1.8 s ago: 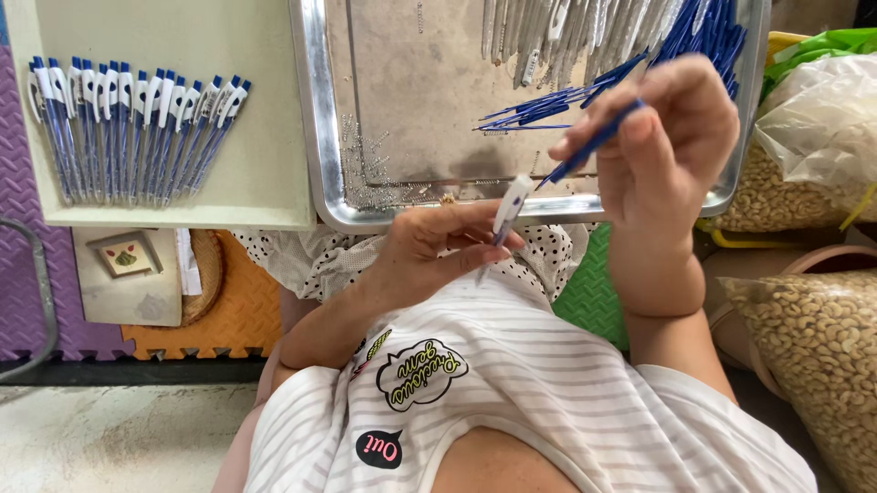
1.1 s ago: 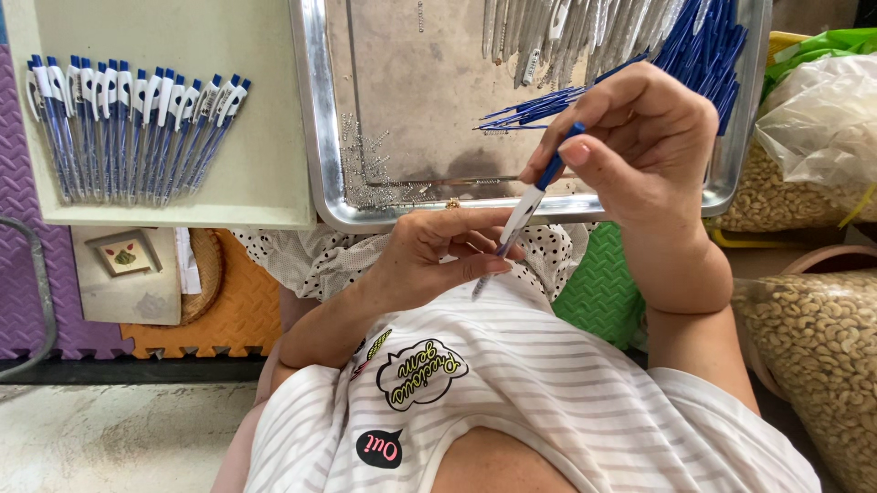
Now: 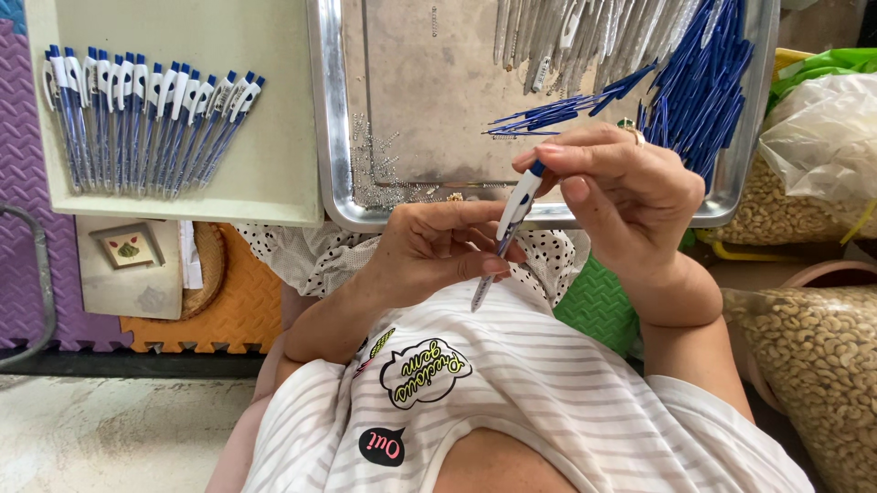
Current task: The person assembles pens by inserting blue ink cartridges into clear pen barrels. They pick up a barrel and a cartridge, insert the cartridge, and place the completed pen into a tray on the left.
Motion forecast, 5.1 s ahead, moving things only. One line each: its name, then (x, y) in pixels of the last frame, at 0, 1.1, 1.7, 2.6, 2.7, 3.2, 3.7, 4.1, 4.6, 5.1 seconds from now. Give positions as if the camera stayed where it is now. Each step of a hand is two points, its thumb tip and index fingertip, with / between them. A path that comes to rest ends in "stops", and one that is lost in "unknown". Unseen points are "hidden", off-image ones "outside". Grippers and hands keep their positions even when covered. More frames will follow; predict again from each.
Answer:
clear pen barrel with white clip: (503, 242) (499, 186) (507, 198) (499, 173) (499, 169) (287, 82) (238, 113) (251, 117) (255, 133) (255, 133)
blue pen plunger: (532, 175) (514, 144) (532, 170) (520, 137) (519, 133) (301, 35) (267, 73) (279, 79) (286, 88) (286, 88)
left hand: (501, 271)/(516, 208) (490, 223)/(490, 173) (495, 225)/(496, 187) (491, 205)/(495, 163) (489, 203)/(494, 159) (288, 97)/(279, 74) (247, 128)/(242, 111) (248, 125)/(235, 113) (256, 113)/(241, 104) (498, 144)/(500, 138)
right hand: (571, 176)/(544, 156) (484, 204)/(504, 132) (530, 149)/(471, 180) (464, 194)/(458, 132) (464, 190)/(458, 127) (588, 163)/(586, 159) (552, 233)/(547, 233) (547, 490)/(526, 431) (597, 167)/(585, 159) (586, 155)/(585, 151)

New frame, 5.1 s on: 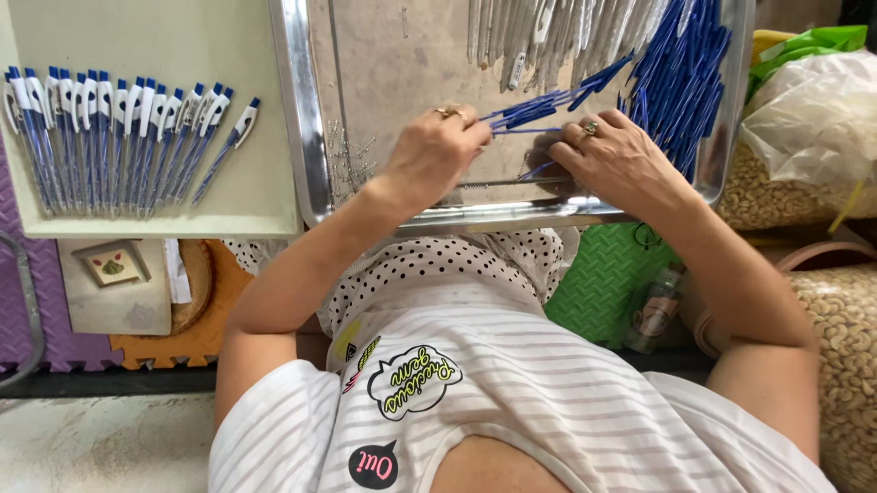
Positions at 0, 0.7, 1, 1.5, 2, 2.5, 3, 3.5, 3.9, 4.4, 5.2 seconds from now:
thin blue ink cartridge: (548, 164) (568, 168) (518, 205) (510, 208) (521, 194) (547, 193) (632, 181) (611, 179) (578, 162) (563, 163) (489, 168)
small metal spring: hidden hidden (438, 212) (444, 219) (462, 212) (517, 209) (598, 193) (576, 190) (513, 187) (501, 185) hidden
clear pen barrel with white clip: hidden hidden hidden hidden hidden hidden (484, 18) (468, 42) (435, 230) (441, 243) (451, 222)
left hand: (476, 149)/(477, 144) (473, 144)/(467, 139) (437, 214)/(435, 199) (436, 221)/(441, 216) (451, 218)/(456, 212) (500, 239)/(499, 180) (471, 11)/outside (462, 71)/outside (432, 265)/(438, 204) (438, 273)/(445, 219) (442, 257)/(455, 202)
right hand: (562, 160)/(561, 156) (559, 171)/(562, 161) (547, 195)/(541, 192) (534, 197)/(522, 195) (565, 188)/(532, 181) (569, 192)/(550, 182) (659, 179)/(649, 165) (640, 172)/(627, 161) (628, 149)/(605, 135) (609, 152)/(585, 144) (501, 154)/(515, 109)

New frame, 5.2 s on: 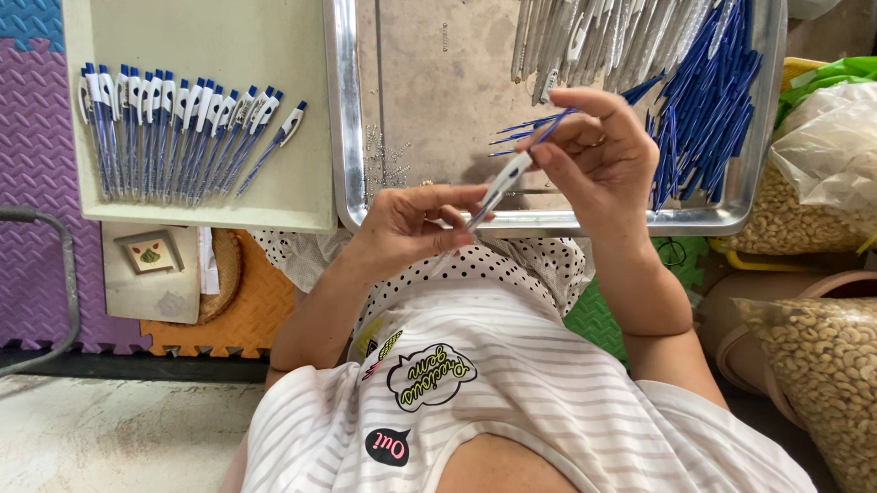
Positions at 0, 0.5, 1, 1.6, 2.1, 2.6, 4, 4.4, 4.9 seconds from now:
thin blue ink cartridge: (523, 156) (484, 179) (424, 182) (418, 182) (426, 186) (456, 228) hidden hidden hidden
clear pen barrel with white clip: (481, 212) (484, 179) (424, 169) (417, 170) (426, 174) (459, 218) (494, 239) (498, 240) (501, 234)
blue pen plunger: hidden hidden hidden hidden hidden (600, 169) (564, 164) (563, 164) (554, 165)
left hand: (470, 245)/(485, 192) (476, 220)/(476, 166) (428, 201)/(417, 150) (420, 207)/(405, 153) (430, 209)/(418, 154) (457, 252)/(452, 198) (483, 271)/(494, 224) (487, 269)/(496, 225) (494, 269)/(505, 212)
right hand: (534, 145)/(551, 102) (533, 172)/(539, 98) (558, 261)/(536, 227) (669, 97)/(677, 78) (584, 126)/(586, 131) (603, 184)/(611, 169) (577, 152)/(552, 138) (572, 153)/(549, 136) (578, 164)/(549, 136)

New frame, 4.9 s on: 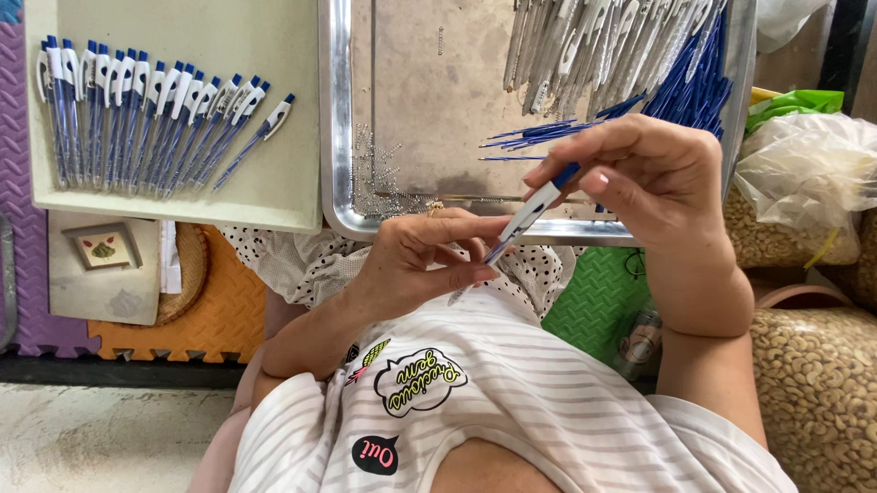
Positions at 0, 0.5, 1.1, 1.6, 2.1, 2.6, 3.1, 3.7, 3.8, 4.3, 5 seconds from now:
clear pen barrel with white clip: (504, 242) (507, 241) (517, 241) (519, 241) (517, 235) (517, 199) (513, 191) (511, 199) (511, 199) (503, 180) (512, 190)
blue pen plunger: (562, 178) (563, 174) (580, 177) (588, 175) (580, 166) (558, 146) (551, 144) (550, 165) (548, 166) (533, 135) (547, 150)
left hand: (493, 277)/(507, 221) (497, 278)/(506, 221) (504, 280)/(517, 224) (509, 281)/(520, 225) (508, 274)/(519, 217) (506, 241)/(502, 198) (499, 224)/(495, 185) (495, 218)/(492, 194) (496, 218)/(493, 194) (487, 213)/(482, 180) (494, 224)/(493, 190)
right hand: (587, 179)/(557, 150) (586, 173)/(563, 157) (593, 165)/(578, 165) (603, 164)/(591, 160) (603, 191)/(575, 149) (529, 207)/(574, 102) (483, 208)/(482, 167) (550, 153)/(473, 185) (546, 154)/(475, 188) (476, 193)/(462, 164) (552, 133)/(467, 181)

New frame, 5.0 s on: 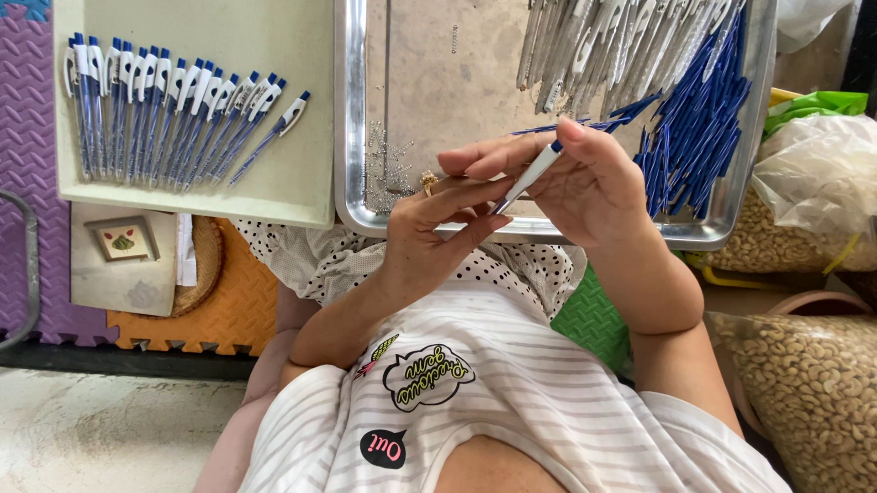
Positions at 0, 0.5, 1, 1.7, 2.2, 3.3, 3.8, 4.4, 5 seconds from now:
clear pen barrel with white clip: (521, 185) (516, 175) (481, 162) (276, 130) (269, 127) (278, 140) stops
blue pen plunger: (558, 145) (552, 129) (529, 113) (311, 90) (300, 83) (309, 92) stops
thin blue ink cartridge: (528, 152) (528, 152) (528, 152) (528, 152) (528, 152) (666, 142) (702, 185) (613, 209) (579, 200)
left hand: (503, 220)/(503, 186) (494, 209)/(498, 174) (472, 186)/(470, 154) (277, 140)/(271, 122) (269, 132)/(257, 116) (478, 175)/(481, 169) (556, 184)/(544, 174) (502, 229)/(504, 211) (508, 218)/(515, 210)
right hand: (562, 128)/(477, 175) (491, 204)/(468, 157) (504, 202)/(503, 116) (599, 191)/(582, 158) (615, 178)/(600, 179) (657, 188)/(652, 182) (716, 185)/(701, 196) (663, 209)/(634, 204) (589, 198)/(565, 199)

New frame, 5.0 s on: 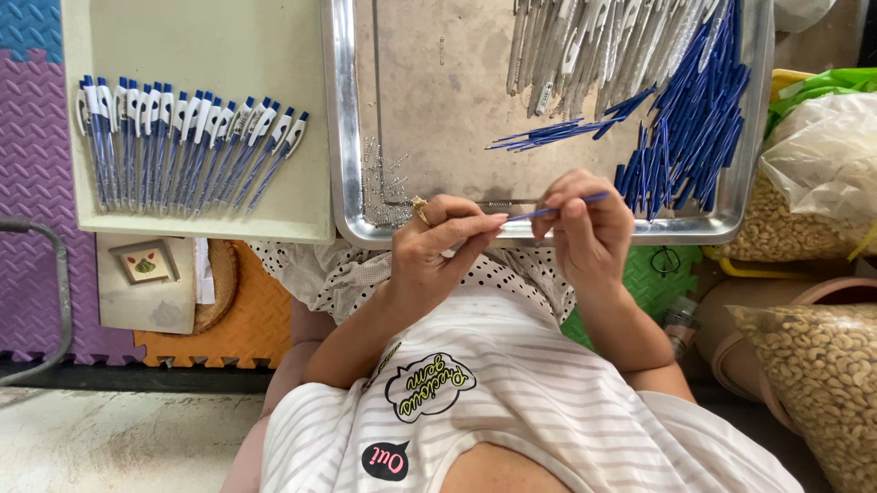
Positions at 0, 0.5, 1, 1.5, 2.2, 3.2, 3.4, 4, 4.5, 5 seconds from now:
thin blue ink cartridge: (554, 208) (552, 215) (665, 205) (661, 206) (639, 198) (579, 196) (586, 199) (590, 198) (525, 206) (452, 225)
small metal spring: (504, 220) (539, 228) (648, 218) (640, 218) (621, 211) (545, 227) (529, 231) (530, 223) hidden hidden
clear pen barrel with white clip: hidden hidden hidden (574, 42) (504, 58) (465, 230) (468, 244) (463, 241) (479, 223) (459, 220)
left hand: (496, 226)/(501, 219) (532, 244)/(545, 202) (558, 129)/(557, 125) (579, 58)/(580, 27) (458, 77)/(463, 50) (475, 256)/(476, 218) (483, 255)/(487, 224) (479, 245)/(483, 217) (484, 231)/(497, 203) (471, 225)/(473, 202)
right hand: (576, 201)/(555, 203) (575, 204)/(558, 197) (688, 195)/(677, 182) (685, 194)/(675, 188) (663, 185)/(654, 181) (620, 174)/(593, 170) (644, 176)/(614, 170) (649, 183)/(619, 178) (535, 205)/(556, 164) (486, 237)/(506, 186)

